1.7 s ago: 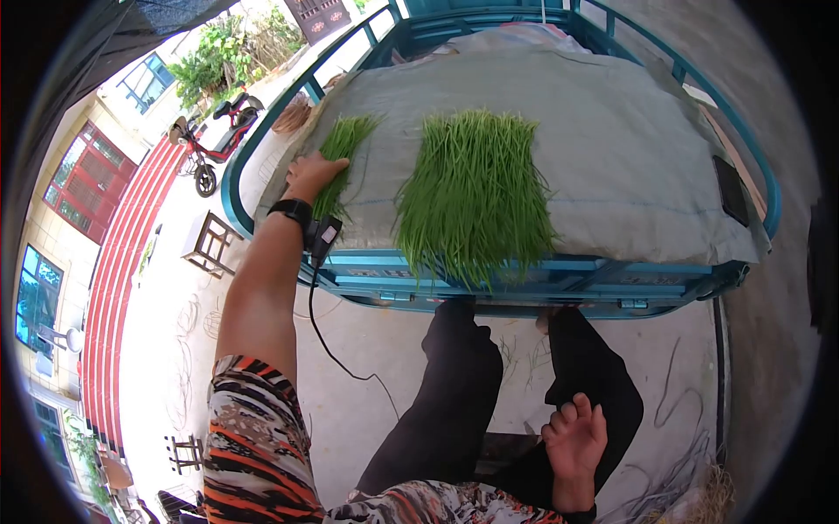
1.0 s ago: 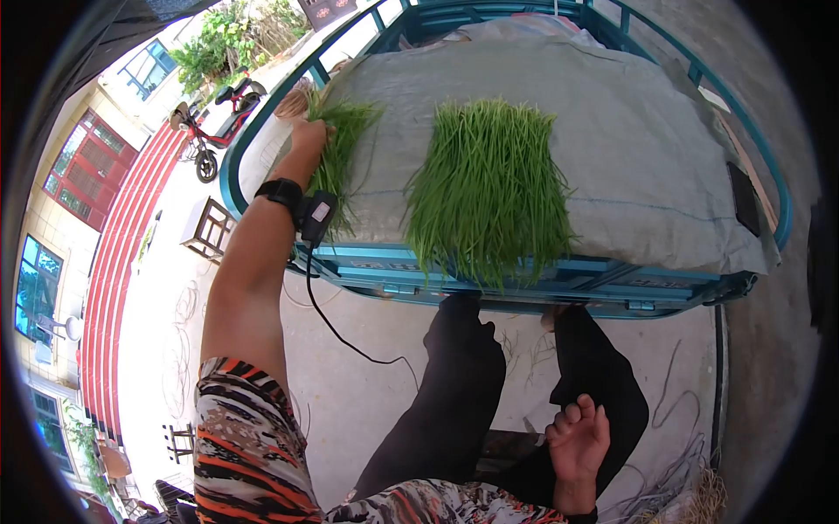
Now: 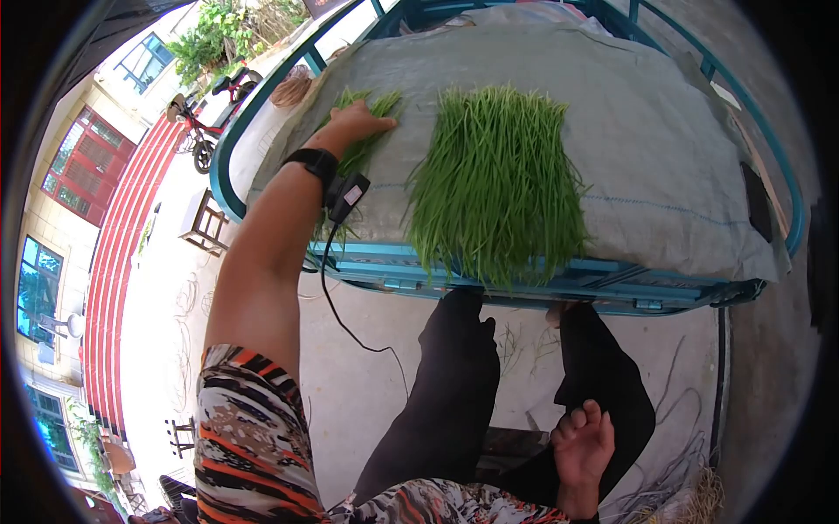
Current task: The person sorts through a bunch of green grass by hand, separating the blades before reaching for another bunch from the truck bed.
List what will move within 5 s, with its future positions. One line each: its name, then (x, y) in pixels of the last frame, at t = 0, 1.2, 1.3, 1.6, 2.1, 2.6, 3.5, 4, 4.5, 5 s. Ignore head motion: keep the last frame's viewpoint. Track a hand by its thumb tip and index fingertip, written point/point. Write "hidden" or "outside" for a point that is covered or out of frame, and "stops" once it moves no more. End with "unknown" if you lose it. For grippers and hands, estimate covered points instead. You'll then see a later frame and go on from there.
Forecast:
bunch of green grass blades: (351, 151) (303, 163) (288, 168) (313, 437) outside (467, 510) (429, 500) (426, 502) (433, 495) (435, 491)
left hand: (391, 127)/(363, 108) (281, 97)/(288, 100) (262, 98)/(271, 101) (306, 299)/(330, 286) (524, 505)/(545, 500) (505, 472)/(520, 476) (449, 478)/(469, 469) (459, 480)/(473, 475) stops
right hand: (608, 413)/(591, 404) (603, 415)/(585, 409) (601, 417)/(584, 411) (583, 424)/(568, 421) (571, 469)/(547, 456) (566, 478)/(555, 468) (501, 495)/(499, 470) (521, 500)/(503, 493) (560, 466)/(538, 470) (527, 465)/(510, 461)

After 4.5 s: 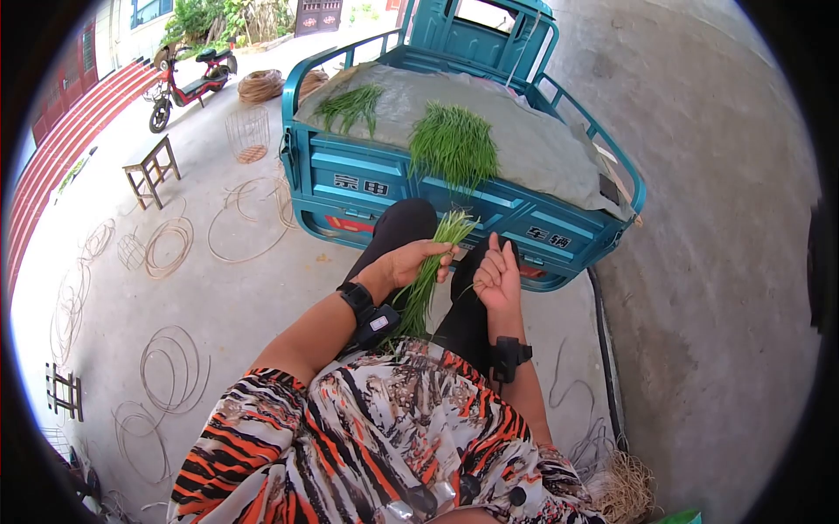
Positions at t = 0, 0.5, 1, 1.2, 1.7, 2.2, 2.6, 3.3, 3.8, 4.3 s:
left hand: (449, 244)/(456, 252) (451, 248)/(457, 256) (454, 251)/(459, 259) (453, 252)/(458, 259) (436, 237)/(440, 241) (448, 248)/(450, 252) stops
right hand: (509, 243)/(498, 237) (490, 237)/(479, 237) (489, 239)/(476, 240) (496, 241)/(486, 245) (533, 252)/(528, 257) (478, 242)/(467, 238) (481, 244)/(469, 242) (475, 242)/(466, 250) (472, 245)/(468, 249) (493, 241)/(483, 243)

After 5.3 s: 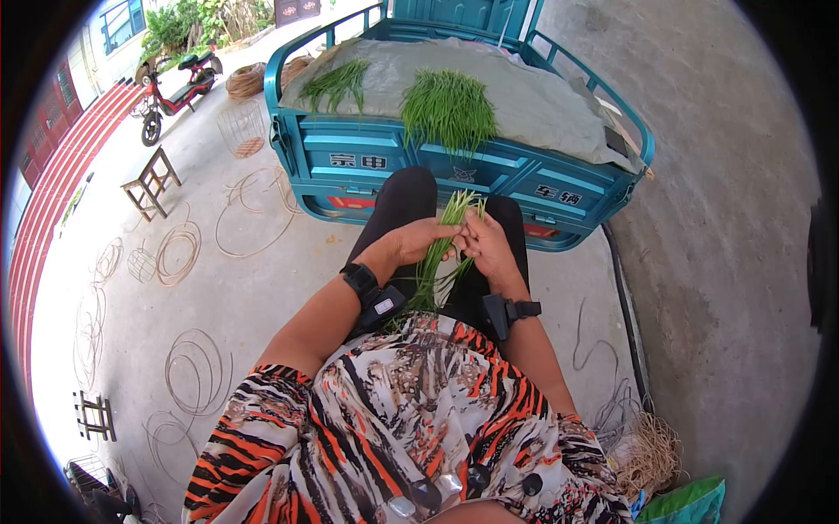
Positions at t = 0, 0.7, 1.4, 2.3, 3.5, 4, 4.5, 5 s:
left hand: (461, 228)/(466, 236) (455, 215)/(461, 220) (456, 220)/(464, 223) (435, 201)/(444, 208) (458, 225)/(460, 235) (451, 218)/(456, 226) (458, 234)/(463, 242) (455, 225)/(460, 234)
right hand: (471, 210)/(469, 220) (480, 208)/(475, 212) (484, 207)/(470, 213) (488, 215)/(480, 226) (501, 207)/(490, 210) (508, 207)/(495, 213) (471, 216)/(464, 215) (471, 217)/(461, 219)

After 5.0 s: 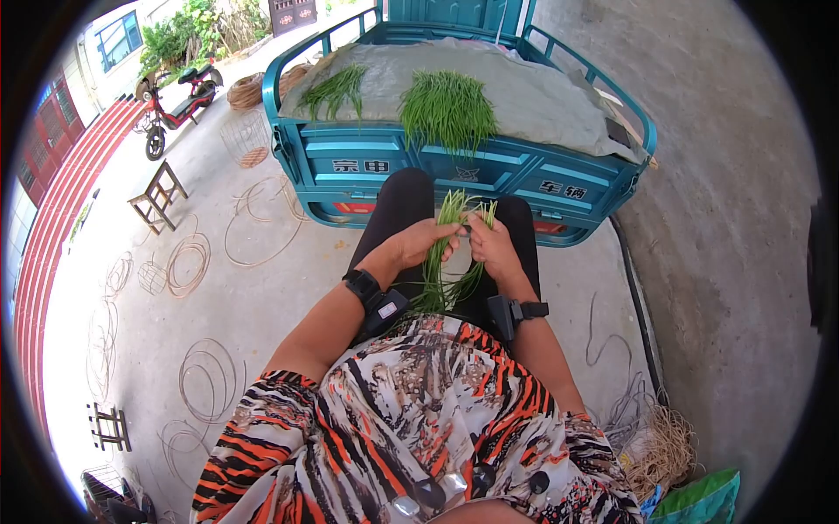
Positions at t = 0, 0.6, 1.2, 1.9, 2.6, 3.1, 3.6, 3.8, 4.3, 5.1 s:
left hand: (458, 226)/(463, 234) (459, 225)/(464, 235) (458, 225)/(464, 235) (463, 234)/(465, 241) (454, 226)/(457, 235) (448, 224)/(453, 232) (440, 221)/(446, 228) (435, 218)/(441, 225) (455, 220)/(460, 227) (454, 215)/(461, 220)
right hand: (473, 216)/(464, 219) (476, 214)/(469, 220) (500, 207)/(491, 214) (513, 207)/(504, 213) (521, 208)/(512, 215) (532, 211)/(524, 216) (546, 215)/(538, 218) (558, 220)/(551, 223) (493, 210)/(485, 212) (536, 207)/(527, 211)

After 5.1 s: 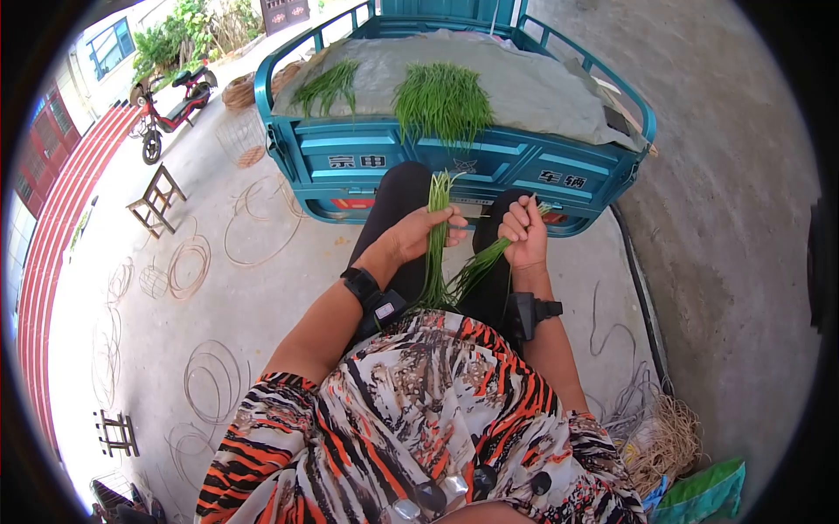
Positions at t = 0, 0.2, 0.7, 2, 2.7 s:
left hand: (451, 209)/(459, 213) (453, 213)/(460, 217) (460, 223)/(468, 229) (453, 213)/(461, 219) (457, 221)/(464, 229)
right hand: (535, 198)/(526, 202) (504, 199)/(491, 203) (475, 205)/(471, 211) (483, 202)/(474, 211) (483, 201)/(475, 206)

